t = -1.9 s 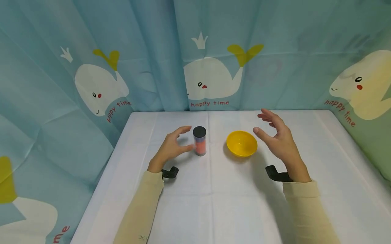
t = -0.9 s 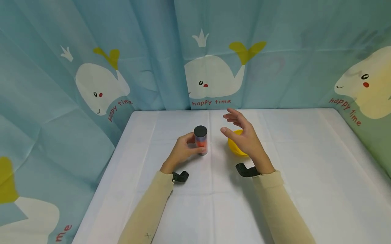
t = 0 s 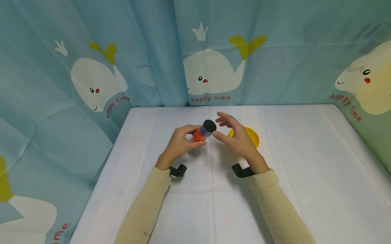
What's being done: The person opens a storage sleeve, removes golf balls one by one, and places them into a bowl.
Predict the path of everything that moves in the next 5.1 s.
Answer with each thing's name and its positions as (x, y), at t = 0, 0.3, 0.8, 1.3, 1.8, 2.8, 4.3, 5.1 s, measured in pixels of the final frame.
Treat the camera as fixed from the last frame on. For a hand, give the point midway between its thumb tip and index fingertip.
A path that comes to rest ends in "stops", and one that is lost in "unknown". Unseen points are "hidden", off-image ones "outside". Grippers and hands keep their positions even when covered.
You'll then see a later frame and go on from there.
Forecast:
clear plastic tube: (201, 135) (201, 135) (200, 136) (199, 138) (198, 139) (197, 142) (188, 133) (185, 131)
black round cap: (210, 125) (212, 127) (212, 129) (213, 130) (212, 131) (212, 132) (219, 124) (206, 134)
blue golf ball: (205, 131) (206, 131) (206, 132) (206, 133) (205, 135) (205, 137) (194, 127) (191, 125)
orange golf ball: (199, 136) (197, 136) (196, 137) (197, 139) (197, 141) (196, 143) (187, 135) (184, 132)
orange golf ball: hidden (190, 141) (189, 141) (189, 142) (189, 144) (188, 152) (180, 138) (178, 137)
left hand: (205, 136) (204, 137) (203, 138) (203, 140) (203, 141) (202, 144) (192, 134) (189, 132)
right hand: (215, 123) (212, 126) (209, 130) (209, 131) (209, 131) (208, 134) (217, 123) (204, 134)

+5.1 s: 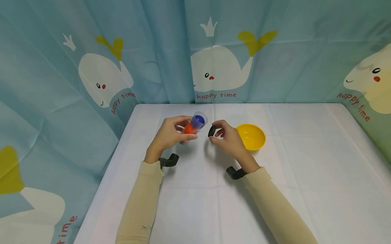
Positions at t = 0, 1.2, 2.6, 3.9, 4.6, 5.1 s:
clear plastic tube: (192, 127) (192, 128) (198, 132) (199, 130) stops
black round cap: (212, 131) (204, 134) stops
blue golf ball: (198, 122) (199, 122) (209, 129) (211, 131) (214, 130) (216, 130)
orange golf ball: (191, 129) (191, 129) (196, 132) (199, 130) (202, 130) (204, 129)
orange golf ball: (185, 134) (185, 133) (189, 133) hidden (193, 130) (194, 129)
left hand: (196, 128) (197, 128) (203, 134) (203, 130) stops
right hand: (211, 131) (208, 130) (219, 128) stops

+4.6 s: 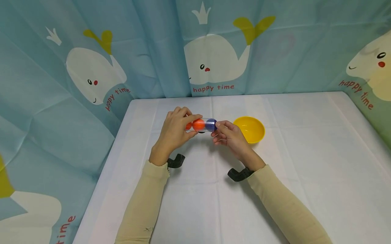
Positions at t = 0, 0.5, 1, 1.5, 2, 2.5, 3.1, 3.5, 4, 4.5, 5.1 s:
blue golf ball: (211, 125) (213, 125) (215, 124) (216, 124) (217, 123) (219, 123) (224, 121) (233, 118) (248, 112) (257, 113) (256, 117)
right hand: (215, 125) (216, 124) (217, 123) (216, 123) (217, 123) (219, 123) (225, 121) (233, 119) (247, 112) (255, 112) (256, 117)

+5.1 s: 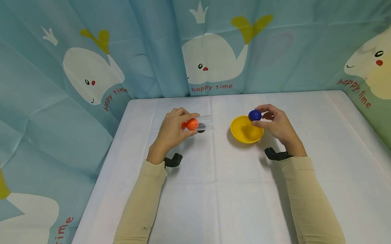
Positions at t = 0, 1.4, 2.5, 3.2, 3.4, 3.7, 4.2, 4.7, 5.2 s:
blue golf ball: (255, 117) (245, 128) hidden (244, 128) stops
orange golf ball: (192, 124) (192, 124) (196, 126) (194, 125) (195, 125) (205, 125) (207, 124) (210, 124) (212, 124)
orange golf ball: (183, 125) (184, 125) (187, 126) (190, 126) (191, 125) (192, 125) (194, 124) (196, 123) (198, 124)
right hand: (254, 116) (246, 125) (224, 125) (211, 127) stops

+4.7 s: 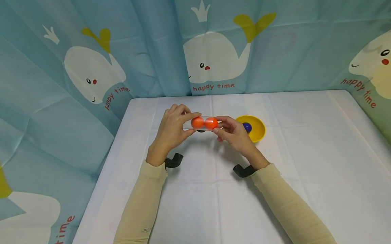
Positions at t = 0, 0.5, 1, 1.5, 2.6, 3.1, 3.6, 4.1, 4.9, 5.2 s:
orange golf ball: (211, 123) (213, 124) (214, 124) (217, 123) (251, 107) (264, 104) (265, 109) (266, 116) (258, 125) (257, 128)
orange golf ball: (197, 123) (199, 123) (201, 123) (200, 122) (183, 123) stops
right hand: (213, 125) (213, 126) (214, 125) (218, 124) (251, 107) (263, 104) (264, 110) (264, 118) (259, 125) (259, 125)

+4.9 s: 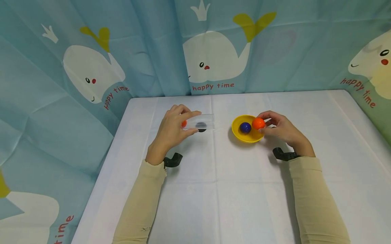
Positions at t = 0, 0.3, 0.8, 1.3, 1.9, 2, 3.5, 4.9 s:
orange golf ball: (258, 124) (257, 127) (251, 132) stops
orange golf ball: (183, 123) (184, 123) (184, 123) (184, 124) (185, 124) (185, 124) (186, 122) (212, 121)
right hand: (258, 125) (259, 125) (258, 123) (260, 117) (248, 115) (245, 116) (220, 124) (218, 124)

